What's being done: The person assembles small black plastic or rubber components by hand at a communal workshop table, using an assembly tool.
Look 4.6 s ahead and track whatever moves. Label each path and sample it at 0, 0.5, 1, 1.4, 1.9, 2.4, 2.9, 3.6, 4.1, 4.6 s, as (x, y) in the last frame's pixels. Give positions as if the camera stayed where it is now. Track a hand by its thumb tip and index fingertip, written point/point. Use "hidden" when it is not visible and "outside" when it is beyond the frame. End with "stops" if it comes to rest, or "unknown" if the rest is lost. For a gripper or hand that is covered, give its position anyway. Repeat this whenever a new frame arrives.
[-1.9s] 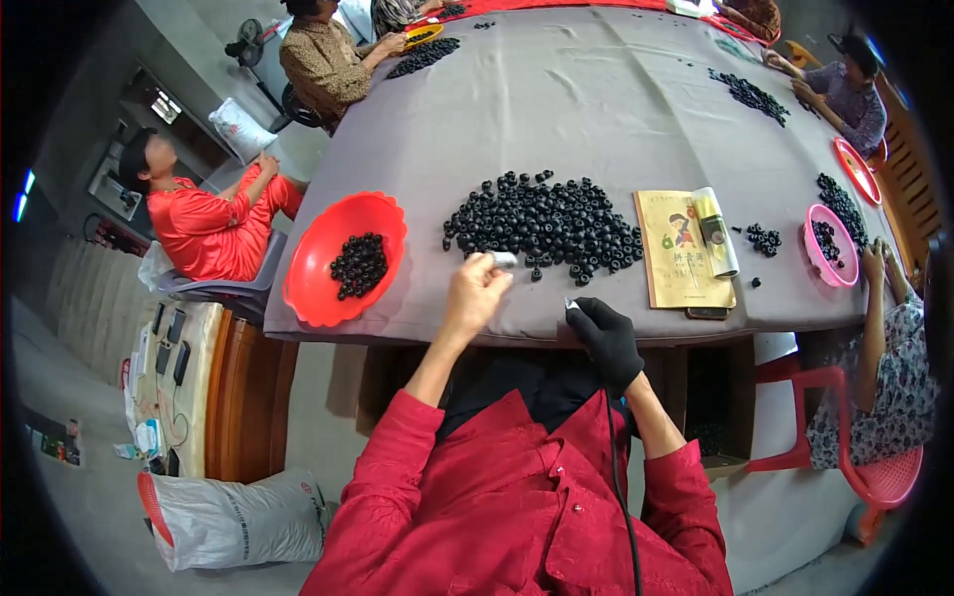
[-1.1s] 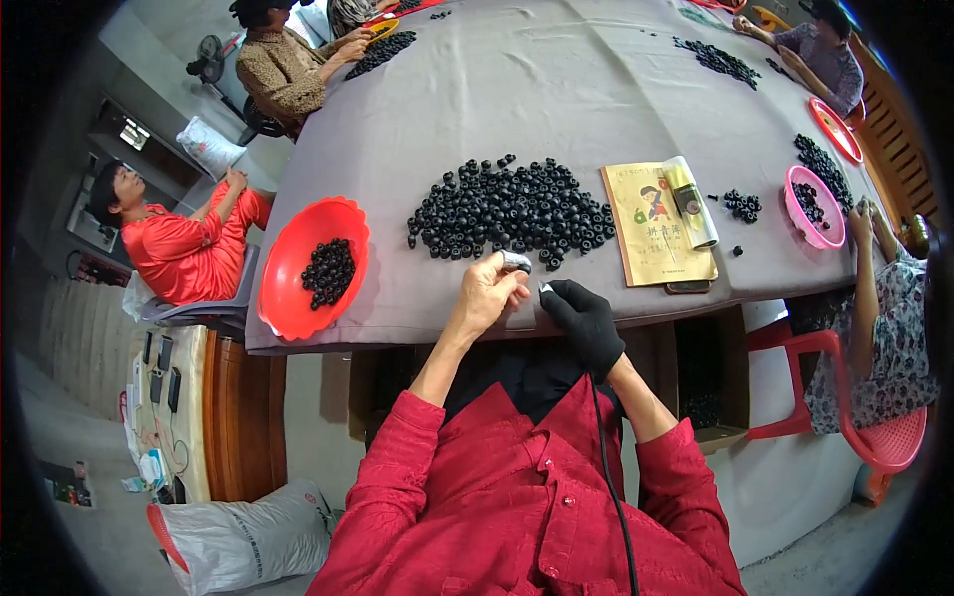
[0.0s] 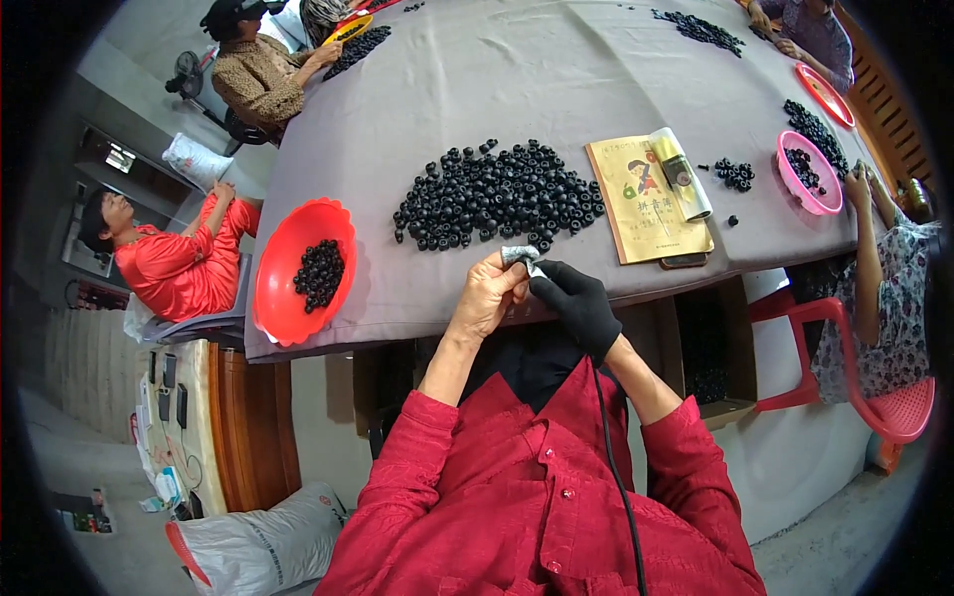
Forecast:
left hand: (524, 263)/(534, 257) (523, 263)/(533, 260) (523, 264)/(534, 261) (524, 265)/(535, 263) (525, 266)/(535, 262) (520, 266)/(531, 258) (523, 268)/(533, 262) (524, 269)/(533, 262) (516, 283)/(526, 276) (335, 256)/(320, 242)

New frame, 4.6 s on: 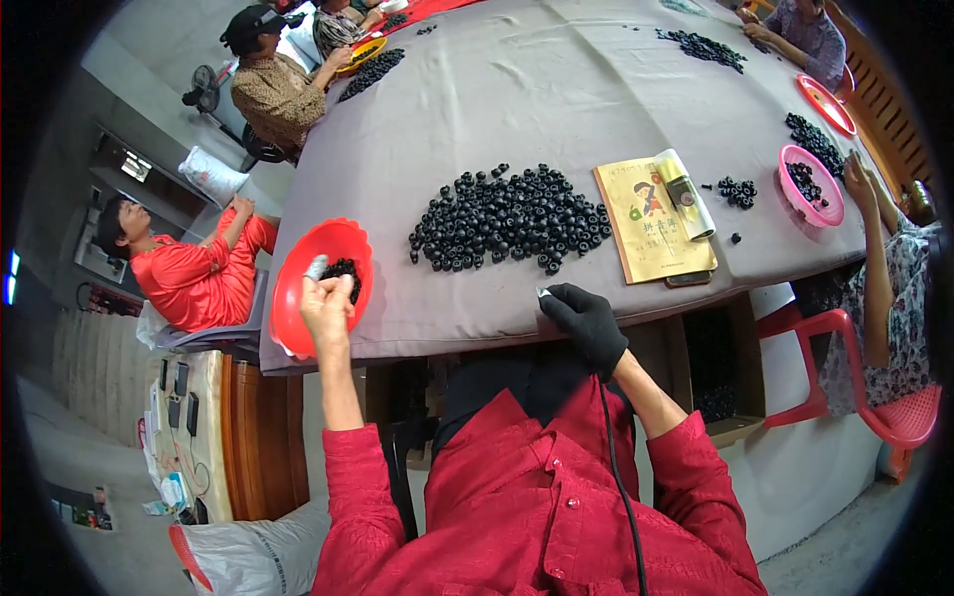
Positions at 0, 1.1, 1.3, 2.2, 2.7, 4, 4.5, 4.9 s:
small black ring component: hidden (482, 272) (507, 276) (542, 280) (534, 282) stops
left hand: (352, 275)/(337, 261) (490, 284)/(483, 271) (505, 278)/(510, 269) (541, 285)/(544, 281) (531, 282)/(539, 280) (533, 284)/(543, 282) (535, 287)/(545, 284) (526, 287)/(537, 280)

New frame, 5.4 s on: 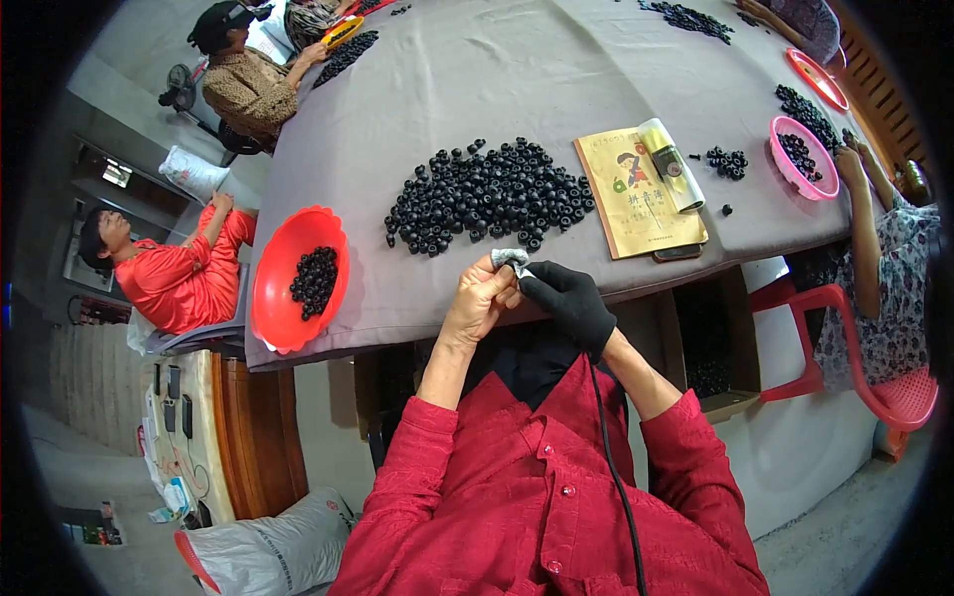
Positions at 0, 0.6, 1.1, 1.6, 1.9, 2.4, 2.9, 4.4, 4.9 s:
small black ring component: hidden hidden hidden hidden (482, 235) (483, 246) (524, 256) (514, 260) (512, 262)
left hand: (509, 264)/(521, 260) (512, 264)/(524, 261) (394, 273)/(395, 262) (441, 260)/(429, 260) (490, 242)/(475, 231) (494, 244)/(494, 245) (522, 254)/(530, 255) (514, 265)/(520, 262) (513, 265)/(522, 258)

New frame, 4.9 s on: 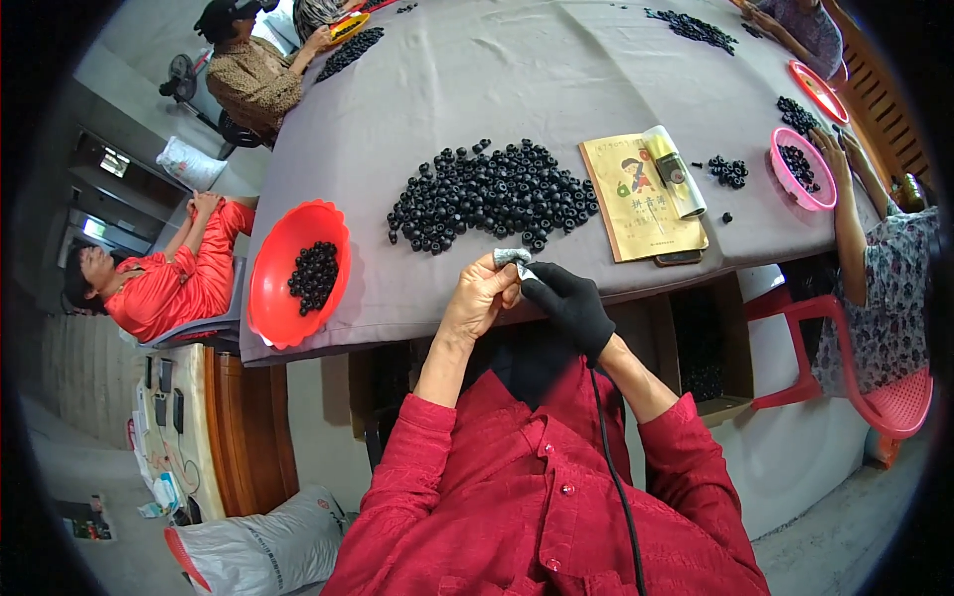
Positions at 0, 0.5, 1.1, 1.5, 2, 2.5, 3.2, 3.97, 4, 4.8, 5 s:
left hand: (516, 265)/(526, 258) (516, 264)/(524, 262) (513, 261)/(525, 263) (519, 265)/(527, 266) (510, 270)/(519, 266) (510, 268)/(520, 263) (511, 268)/(522, 263) (516, 271)/(526, 267) (516, 271)/(526, 267) (383, 262)/(370, 255) (555, 274)/(551, 262)

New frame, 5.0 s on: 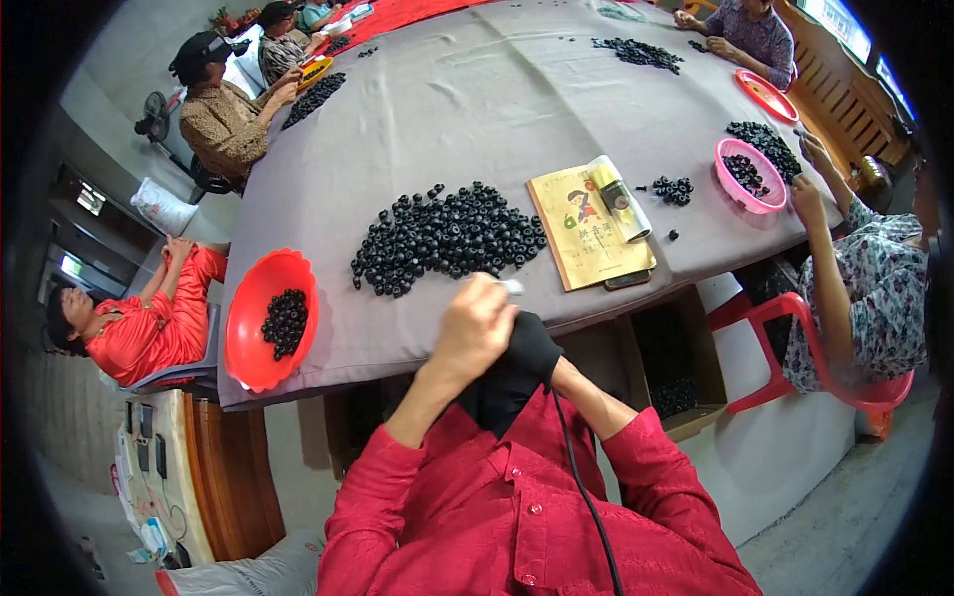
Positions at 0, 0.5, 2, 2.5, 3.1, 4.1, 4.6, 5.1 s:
small metal blade tool: (471, 318) (467, 321) hidden (472, 326) (493, 320) (493, 319) (494, 319) (489, 293)
small black ring component: hidden hidden hidden hidden hidden (403, 296) (443, 303) (463, 301)
left hand: (505, 307)/(500, 297) (574, 291)/(579, 279) (551, 191)/(563, 181) (469, 174)/(467, 168) (394, 303)/(387, 295) (405, 303)/(398, 299) (436, 298)/(443, 304) (457, 295)/(464, 295)
right hand: (491, 321)/(483, 312) (516, 340)/(503, 328) (477, 333)/(472, 320) (475, 335)/(477, 328) (480, 331)/(484, 320) (483, 330)/(487, 321) (483, 330)/(487, 323) (474, 302)/(476, 301)

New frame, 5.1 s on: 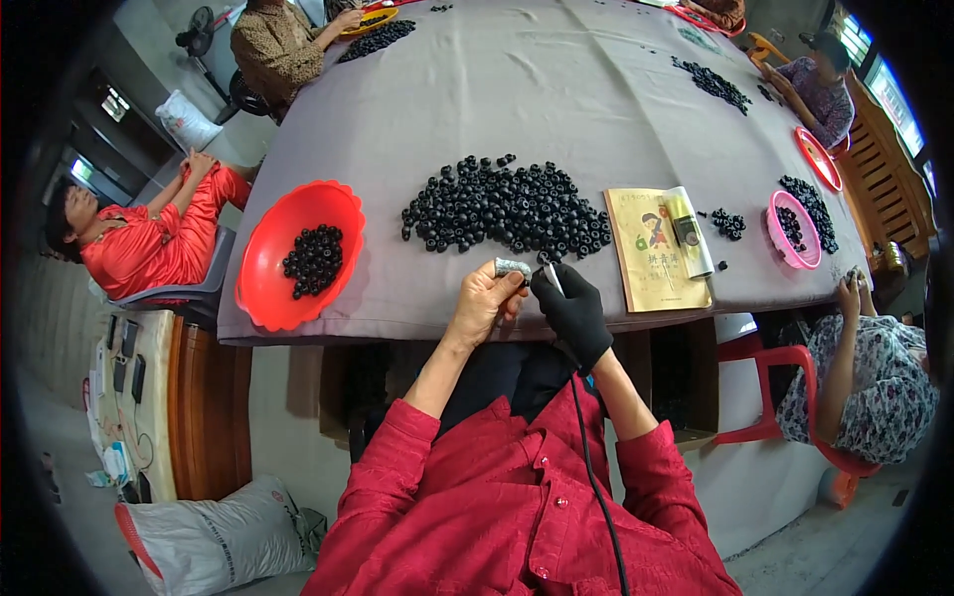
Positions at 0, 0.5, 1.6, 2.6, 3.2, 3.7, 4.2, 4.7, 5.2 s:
small metal blade tool: (552, 277) (545, 276) (528, 283) (525, 282) (524, 282) (527, 278) (524, 284) stops

